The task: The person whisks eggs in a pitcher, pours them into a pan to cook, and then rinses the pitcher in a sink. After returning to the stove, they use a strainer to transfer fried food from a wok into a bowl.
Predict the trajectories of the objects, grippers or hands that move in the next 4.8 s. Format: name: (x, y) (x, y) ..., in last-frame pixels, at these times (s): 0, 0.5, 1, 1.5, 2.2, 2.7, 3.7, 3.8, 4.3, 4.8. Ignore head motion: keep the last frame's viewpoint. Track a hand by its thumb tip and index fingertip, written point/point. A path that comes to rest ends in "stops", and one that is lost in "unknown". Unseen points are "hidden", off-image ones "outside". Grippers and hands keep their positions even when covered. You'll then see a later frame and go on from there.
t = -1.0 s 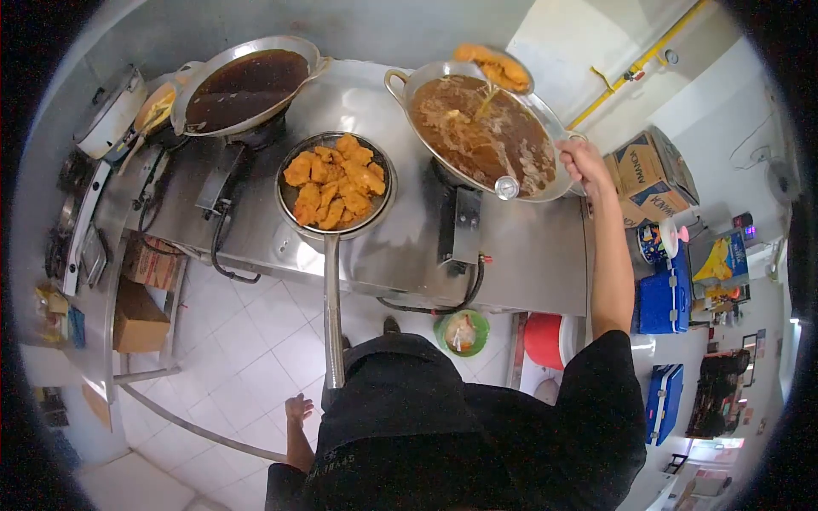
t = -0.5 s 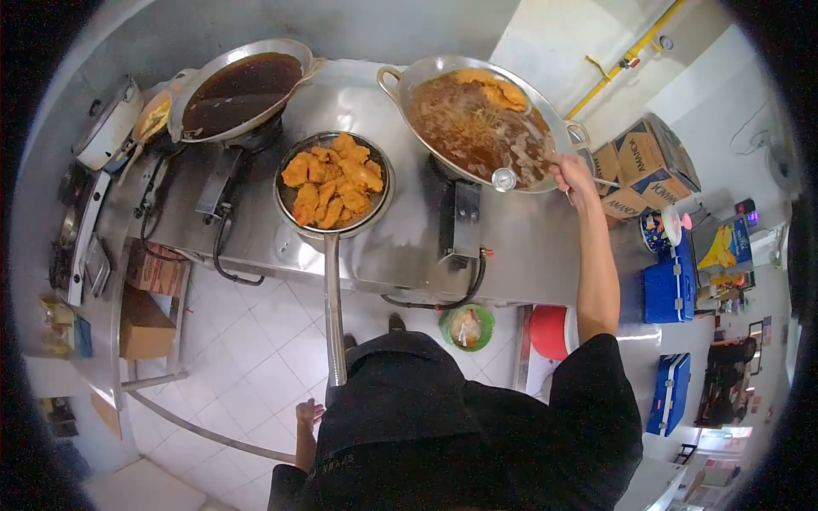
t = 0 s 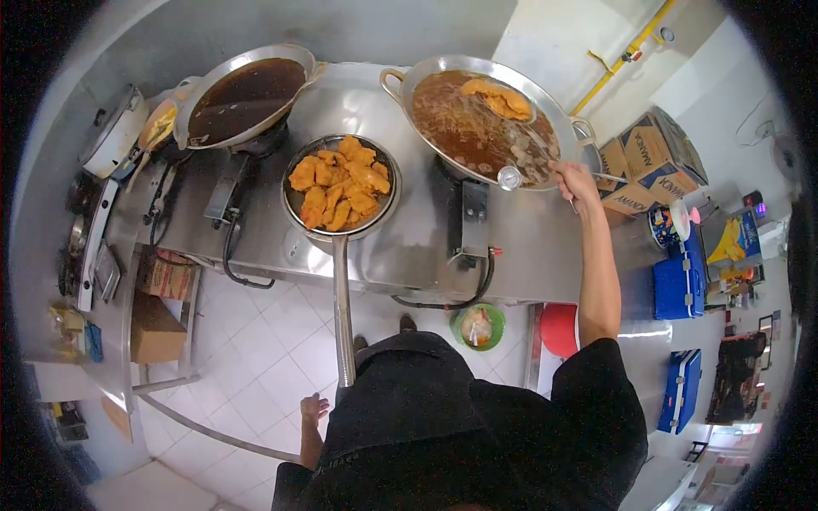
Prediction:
long-handled metal skimmer: (523, 123) (520, 125) (522, 128) (522, 123) (531, 122) (520, 127) (505, 126) (509, 117) (512, 129) (515, 137)
scoop of golden fried food pieces: (500, 98) (497, 103) (498, 103) (497, 97) (509, 95) (497, 101) (480, 101) (484, 91) (490, 103) (495, 111)
left hand: (319, 391)/(321, 395) (314, 390)/(319, 394) (318, 393)/(323, 398) (318, 393)/(321, 396) (321, 392)/(325, 396) (320, 387)/(325, 392) (333, 404)/(326, 397) (332, 403)/(325, 397) (332, 402)/(328, 400) (324, 393)/(323, 392)
right hand: (552, 156)/(558, 166) (550, 159)/(554, 168) (554, 161)/(557, 172) (553, 161)/(557, 170) (556, 165)/(562, 175) (548, 166)/(551, 178) (535, 167)/(540, 178) (538, 164)/(541, 173) (539, 170)/(544, 181) (537, 178)/(542, 191)

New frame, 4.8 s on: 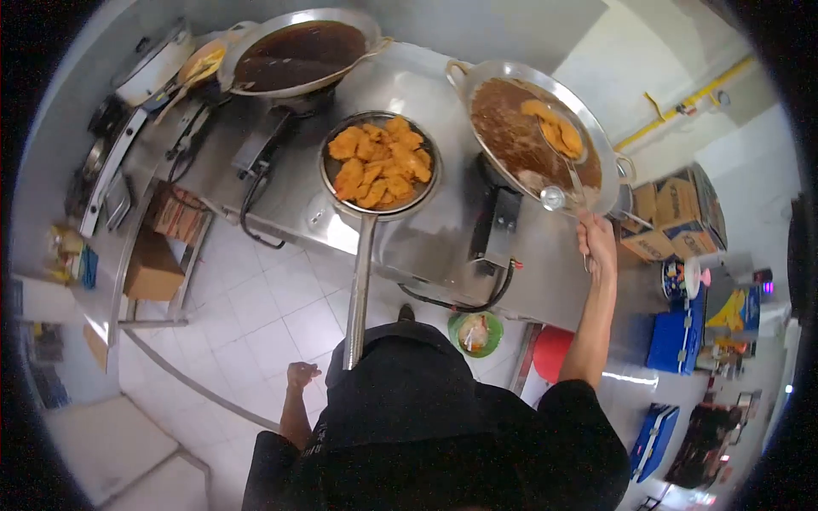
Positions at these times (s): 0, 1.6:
long-handled metal skimmer: (570, 162) (405, 149)
scoop of golden fried food pieces: (557, 132) (380, 136)
left hand: (314, 367)/(313, 365) (308, 383)/(310, 387)
right hand: (582, 207)/(584, 220) (445, 206)/(450, 203)

